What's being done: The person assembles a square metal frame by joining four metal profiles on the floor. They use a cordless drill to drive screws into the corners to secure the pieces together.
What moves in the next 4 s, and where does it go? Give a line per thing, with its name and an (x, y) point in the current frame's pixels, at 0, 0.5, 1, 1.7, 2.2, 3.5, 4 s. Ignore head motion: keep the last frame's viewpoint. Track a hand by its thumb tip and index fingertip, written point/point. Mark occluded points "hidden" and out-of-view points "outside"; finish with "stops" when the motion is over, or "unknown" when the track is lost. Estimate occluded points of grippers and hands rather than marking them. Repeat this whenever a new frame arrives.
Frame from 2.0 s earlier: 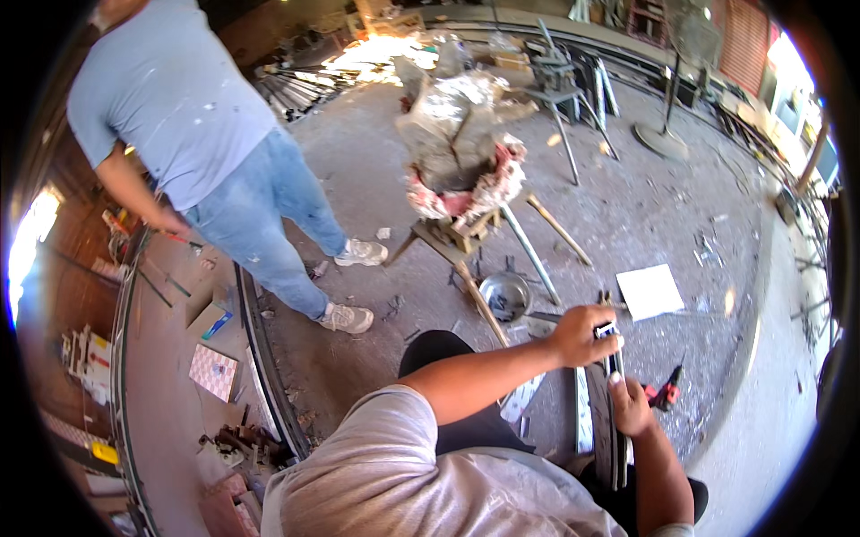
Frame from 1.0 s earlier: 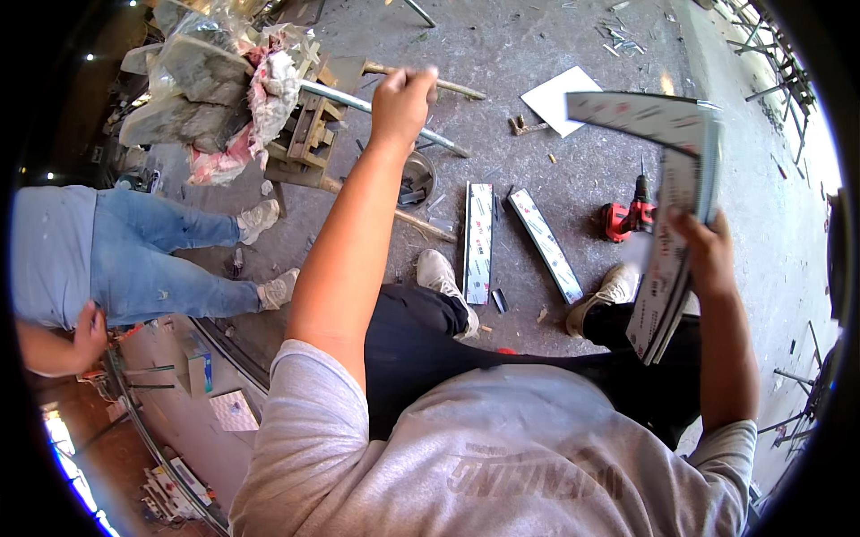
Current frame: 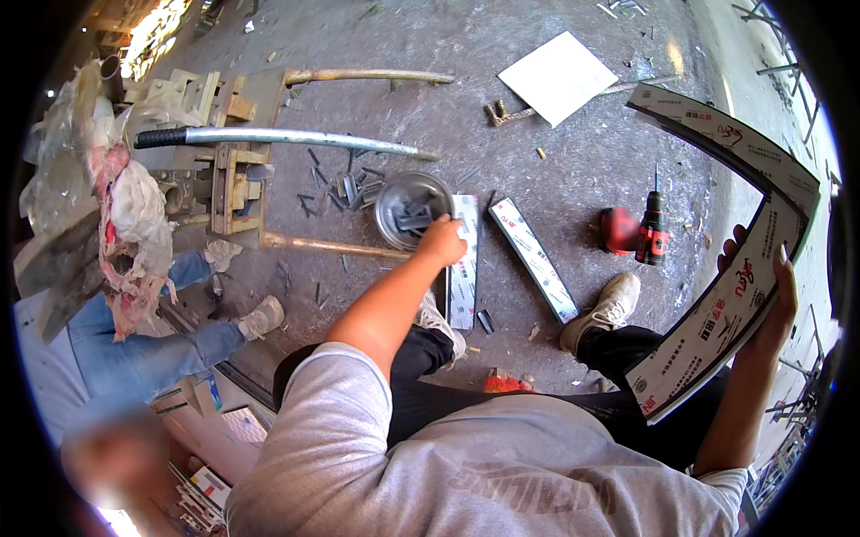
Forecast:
joined metal frame section with printed film: (755, 255) (752, 275) (751, 270) (751, 274) (750, 269) (741, 270) (732, 263)
steel bowl of screws: (414, 211) (484, 227) stops
left hand: (465, 242)/(459, 221) (495, 248)/(494, 226) (484, 247)/(482, 237) (466, 239)/(461, 229) (488, 212)/(484, 205) (473, 197)/(466, 197) (483, 249)/(481, 242)
right hand: (784, 255)/(757, 222) (783, 271)/(757, 237) (776, 264)/(746, 234) (776, 262)/(749, 235) (775, 261)/(747, 236) (762, 263)/(734, 235) (752, 256)/(725, 234)

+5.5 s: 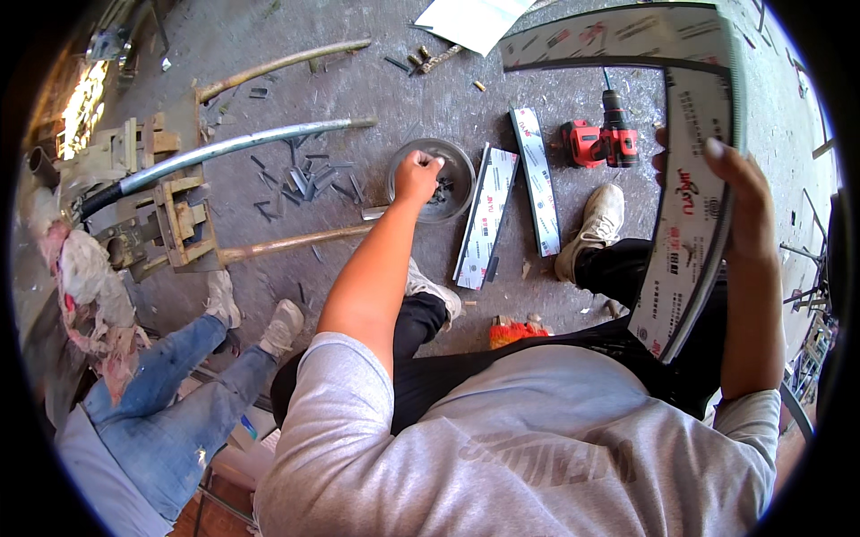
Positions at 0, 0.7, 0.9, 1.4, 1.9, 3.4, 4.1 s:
joined metal frame section with printed film: (696, 148) (634, 156) (619, 204) (787, 213) (589, 26) (494, 27) (485, 36)
worn cushion wrapped in plastic and rags: (74, 289) (74, 289) (74, 289) (74, 289) (74, 289) (74, 289) (43, 306)
left hand: (439, 158)/(432, 169) (390, 162)/(390, 158) (380, 196)/(378, 194) (245, 233)/(235, 200) (362, 353)/(362, 349) (105, 424)/(106, 428) (82, 262)/(45, 293)
right hand: (709, 150)/(673, 143) (650, 194)/(627, 178) (630, 269)/(601, 216) (799, 282)/(762, 162) (571, 11)/(564, 11) (503, 42)/(485, 29) (485, 54)/(470, 38)

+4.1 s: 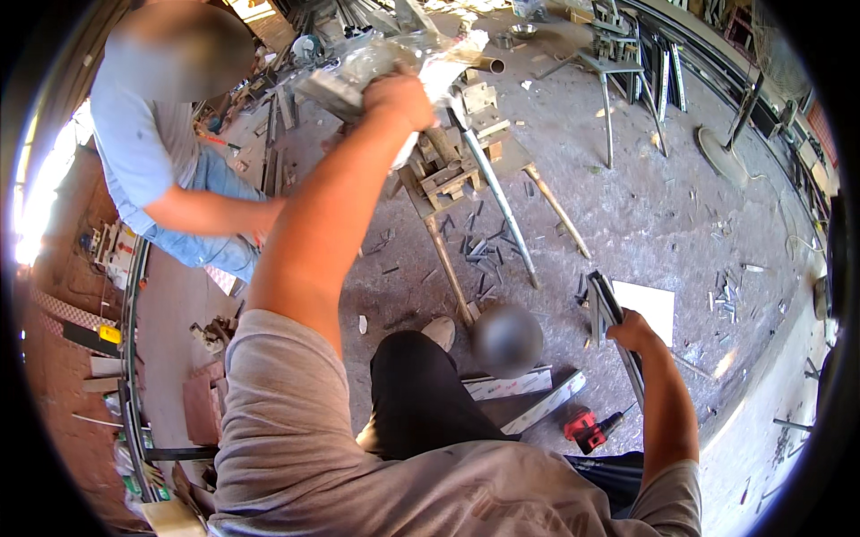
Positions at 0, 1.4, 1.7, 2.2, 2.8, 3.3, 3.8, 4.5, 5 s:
joined metal frame section with printed film: (618, 329) (636, 333) (626, 342) (636, 387) (528, 443) (528, 431) (522, 277) (538, 246) (564, 212)
short metal profile with printed film: (544, 404) (544, 404) (544, 404) (544, 404) (544, 404) (544, 404) (543, 406) (542, 407) (613, 392)
left hand: (430, 118)/(397, 67) (424, 357)/(419, 351) (408, 360)/(407, 352) (442, 279)/(448, 265) (499, 442)/(575, 389) (517, 439)/(550, 375) (481, 205)/(481, 206) (467, 175)/(473, 181) (486, 163)/(494, 163)
right hand: (607, 334)/(614, 321) (630, 344)/(638, 335) (620, 357)/(631, 341) (616, 406)/(629, 382) (511, 465)/(520, 438) (509, 456)/(523, 425) (503, 418)/(507, 413) (531, 404)/(558, 413) (616, 416)/(616, 376)

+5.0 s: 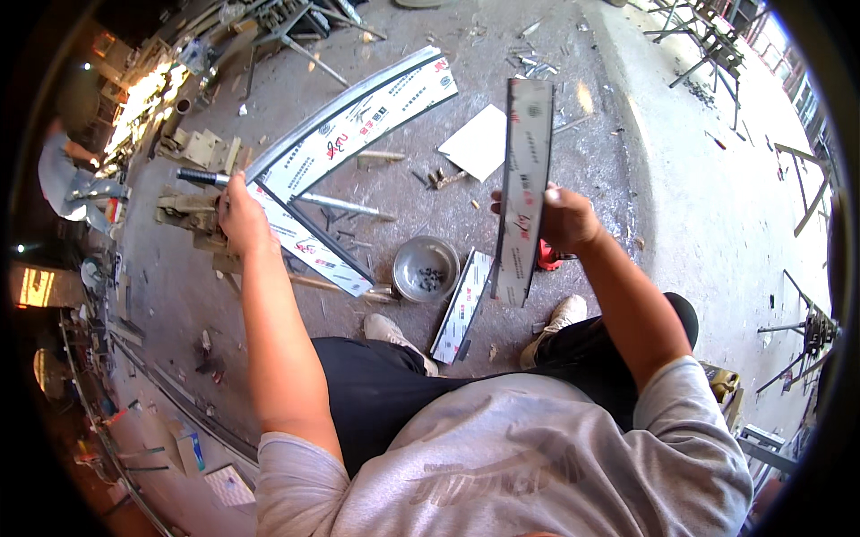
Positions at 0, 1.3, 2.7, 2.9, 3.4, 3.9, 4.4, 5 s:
joined metal frame section with printed film: (329, 137) (412, 160) (463, 157) (465, 158) (470, 166) (466, 155) (460, 160) (458, 165)
short metal profile with printed film: (524, 191) (629, 230) (540, 191) (533, 186) (524, 184) (525, 171) (515, 180) (513, 179)
left hand: (237, 173)/(247, 169) (272, 165)/(289, 158) (351, 140)/(359, 156) (379, 146)/(385, 159) (392, 155)/(397, 166) (381, 154)/(388, 166) stops
right hand: (550, 198)/(511, 181) (588, 237)/(620, 155) (568, 131)/(548, 137) (557, 142)/(541, 144) (548, 156)/(543, 164) (544, 150)/(540, 149) (540, 148)/(535, 152) (533, 148)/(532, 143)

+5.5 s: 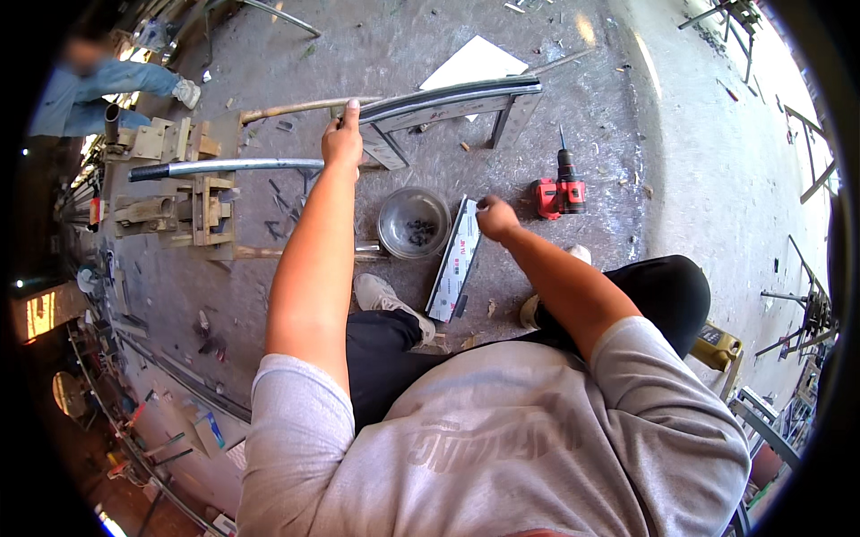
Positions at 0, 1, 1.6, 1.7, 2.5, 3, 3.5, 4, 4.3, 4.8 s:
joined metal frame section with printed film: (443, 105) (457, 107) (444, 252) (438, 262) (480, 296) (480, 296) (480, 296) (454, 267) stops
short metal profile with printed film: (513, 121) (515, 126) (510, 175) (508, 178) (542, 278) (542, 278) (542, 278) (507, 212) stops
long metal profile with printed film: (454, 259) (510, 266) (596, 260) (598, 260) (579, 204) (574, 209) (517, 218) (664, 111) (660, 102) (638, 100)
left hand: (354, 102)/(347, 118) (399, 124)/(368, 116) (435, 267)/(437, 230) (434, 269)/(433, 240) (410, 156)/(462, 177) (386, 157)/(440, 173) (314, 135)/(350, 146) (389, 211)/(373, 214) (411, 200)/(374, 196) (394, 192)/(389, 199)
right hand: (482, 206)/(485, 200) (548, 268)/(530, 210) (699, 237)/(671, 183) (693, 235)/(669, 186) (701, 172)/(708, 125) (697, 183)/(700, 135) (643, 248)/(629, 215) (686, 229)/(659, 180) (680, 203)/(647, 168) (660, 194)/(630, 150)

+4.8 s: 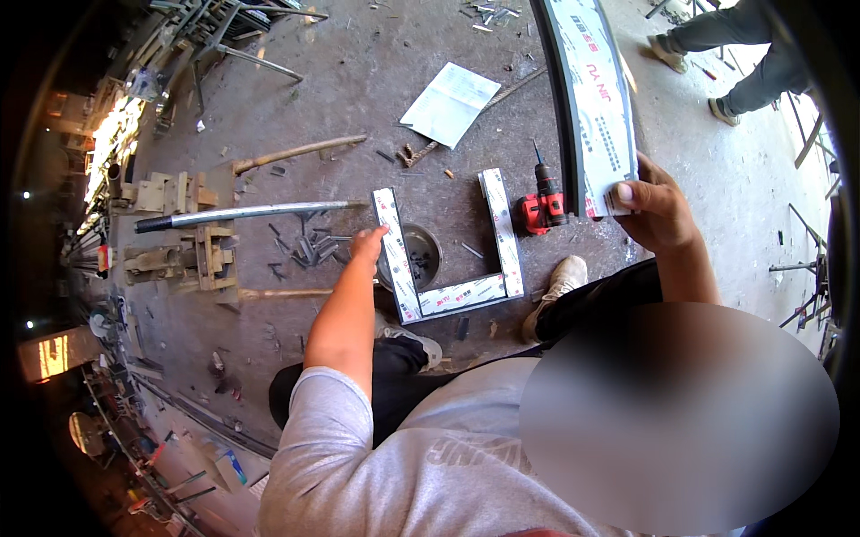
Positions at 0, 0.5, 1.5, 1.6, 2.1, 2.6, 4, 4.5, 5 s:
joined metal frame section with printed film: (457, 290) (466, 290) (451, 290) (449, 289) (445, 288) (447, 292) (439, 285) (430, 232) (424, 194)
short metal profile with printed film: (501, 234) (504, 232) (533, 300) (530, 295) (521, 287) (522, 281) (511, 285) (511, 222) (489, 173)
long metal profile with printed film: (589, 101) (622, 121) (520, 126) (484, 143) (489, 194) (484, 226) (450, 257) (425, 199) (414, 163)
left hand: (386, 226)/(382, 233) (398, 238)/(399, 243) (384, 298)/(383, 274) (382, 296)/(380, 272) (374, 287)/(371, 267) (378, 285)/(370, 268) (368, 233)/(367, 226) (309, 198)/(306, 193) (326, 176)/(329, 178)
right hand: (622, 189)/(591, 151) (625, 234)/(603, 181) (580, 248)/(567, 210) (575, 262)/(559, 226) (581, 287)/(565, 251) (584, 273)/(577, 241) (553, 276)/(537, 243) (535, 212)/(537, 154) (491, 148)/(501, 130)

